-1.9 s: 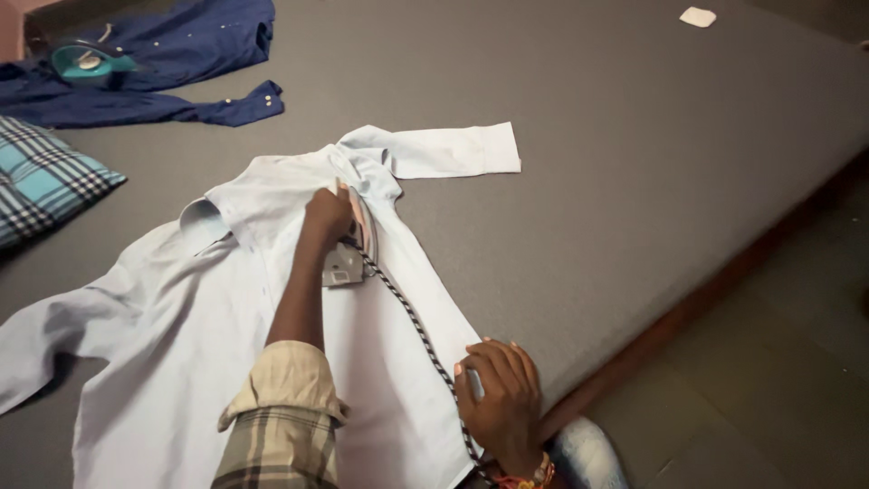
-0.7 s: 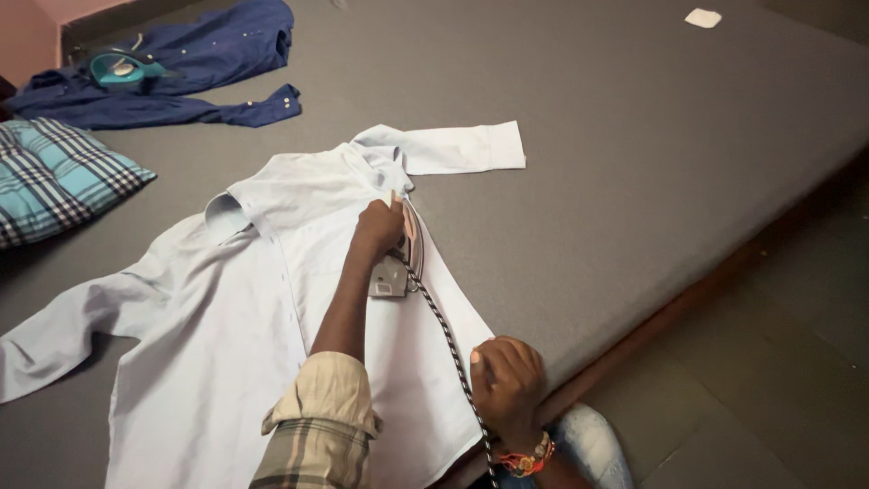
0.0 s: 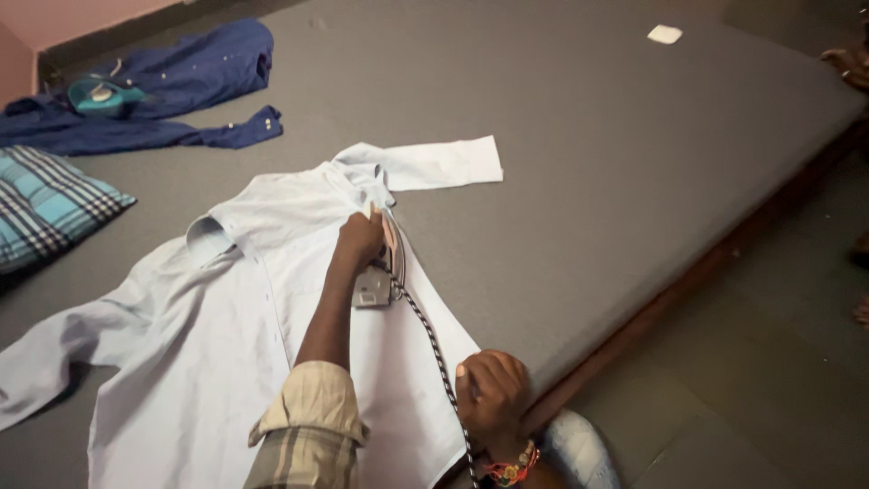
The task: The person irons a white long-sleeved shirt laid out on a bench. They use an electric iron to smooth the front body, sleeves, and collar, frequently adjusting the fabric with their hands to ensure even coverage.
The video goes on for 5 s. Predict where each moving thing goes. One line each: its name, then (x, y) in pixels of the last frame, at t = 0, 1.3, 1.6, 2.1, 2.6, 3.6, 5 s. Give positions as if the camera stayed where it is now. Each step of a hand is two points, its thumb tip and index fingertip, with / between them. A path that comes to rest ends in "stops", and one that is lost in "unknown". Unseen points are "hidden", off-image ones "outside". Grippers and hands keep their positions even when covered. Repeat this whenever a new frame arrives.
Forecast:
pink and white electric iron with braided cord: (379, 259) (434, 339) (442, 353) (350, 370) (353, 374) (316, 353) (304, 279)
left hand: (379, 208)/(372, 231) (442, 281)/(427, 300) (441, 294)/(429, 313) (339, 313)/(330, 332) (347, 315)/(338, 336) (312, 292)/(301, 318) (298, 228)/(291, 251)
right hand: (462, 365)/(465, 367) (539, 350)/(509, 345) (506, 360)/(488, 366) (504, 371)/(489, 373) (499, 379)/(488, 370) (498, 370)/(515, 349) (432, 339)/(439, 328)

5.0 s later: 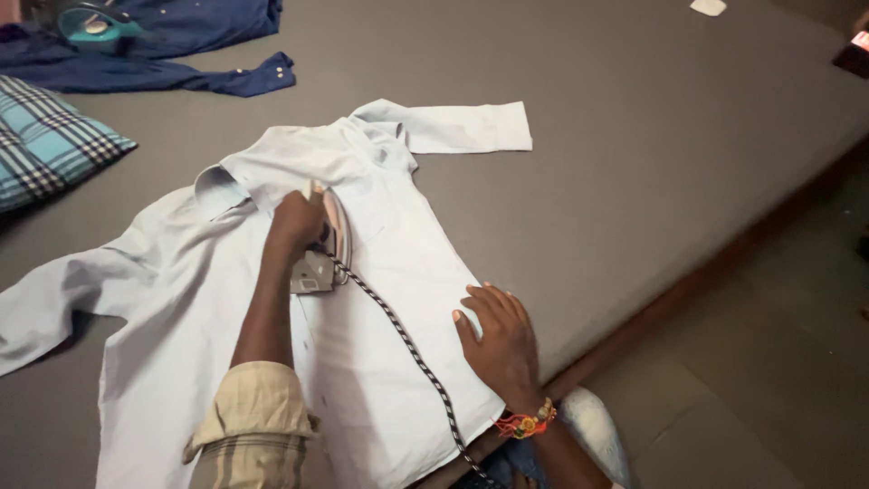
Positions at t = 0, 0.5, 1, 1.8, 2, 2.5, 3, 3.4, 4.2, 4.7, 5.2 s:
pink and white electric iron with braided cord: (322, 242) (365, 252) (391, 237) (417, 251) (430, 265) (447, 286) (463, 311) (493, 351) (336, 317) (320, 325) (328, 347)
left hand: (319, 187)/(309, 212) (368, 199)/(356, 215) (388, 185)/(378, 203) (421, 195)/(408, 209) (433, 208)/(420, 221) (446, 226)/(432, 239) (459, 249)/(447, 266) (492, 287)/(485, 303) (313, 257)/(307, 274) (284, 273)/(316, 295) (329, 426)/(309, 395)
right hand: (459, 315)/(467, 303) (459, 318)/(467, 307) (463, 315)/(467, 308) (475, 307)/(476, 301) (486, 291)/(484, 291) (509, 278)/(499, 275) (535, 257)/(514, 256) (533, 258)/(513, 259) (461, 325)/(454, 302) (447, 307)/(455, 294) (297, 329)/(304, 283)

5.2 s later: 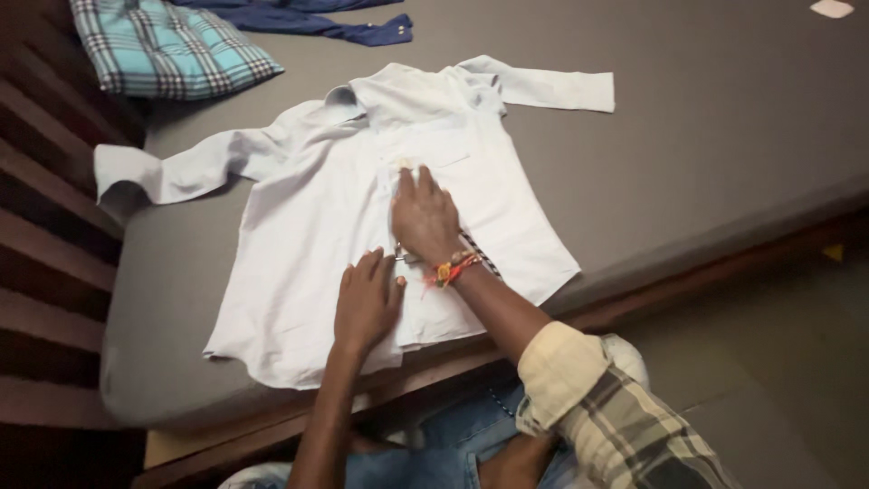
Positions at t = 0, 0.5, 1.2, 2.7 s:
pink and white electric iron with braided cord: (413, 217) (411, 256) (411, 297) (422, 211)
left hand: (400, 282)/(389, 257) (373, 288)/(371, 265) (386, 292)/(386, 267) (389, 296)/(383, 271)
right hand: (394, 196)/(406, 165) (415, 248)/(411, 207) (413, 290)/(416, 247) (426, 196)/(419, 162)

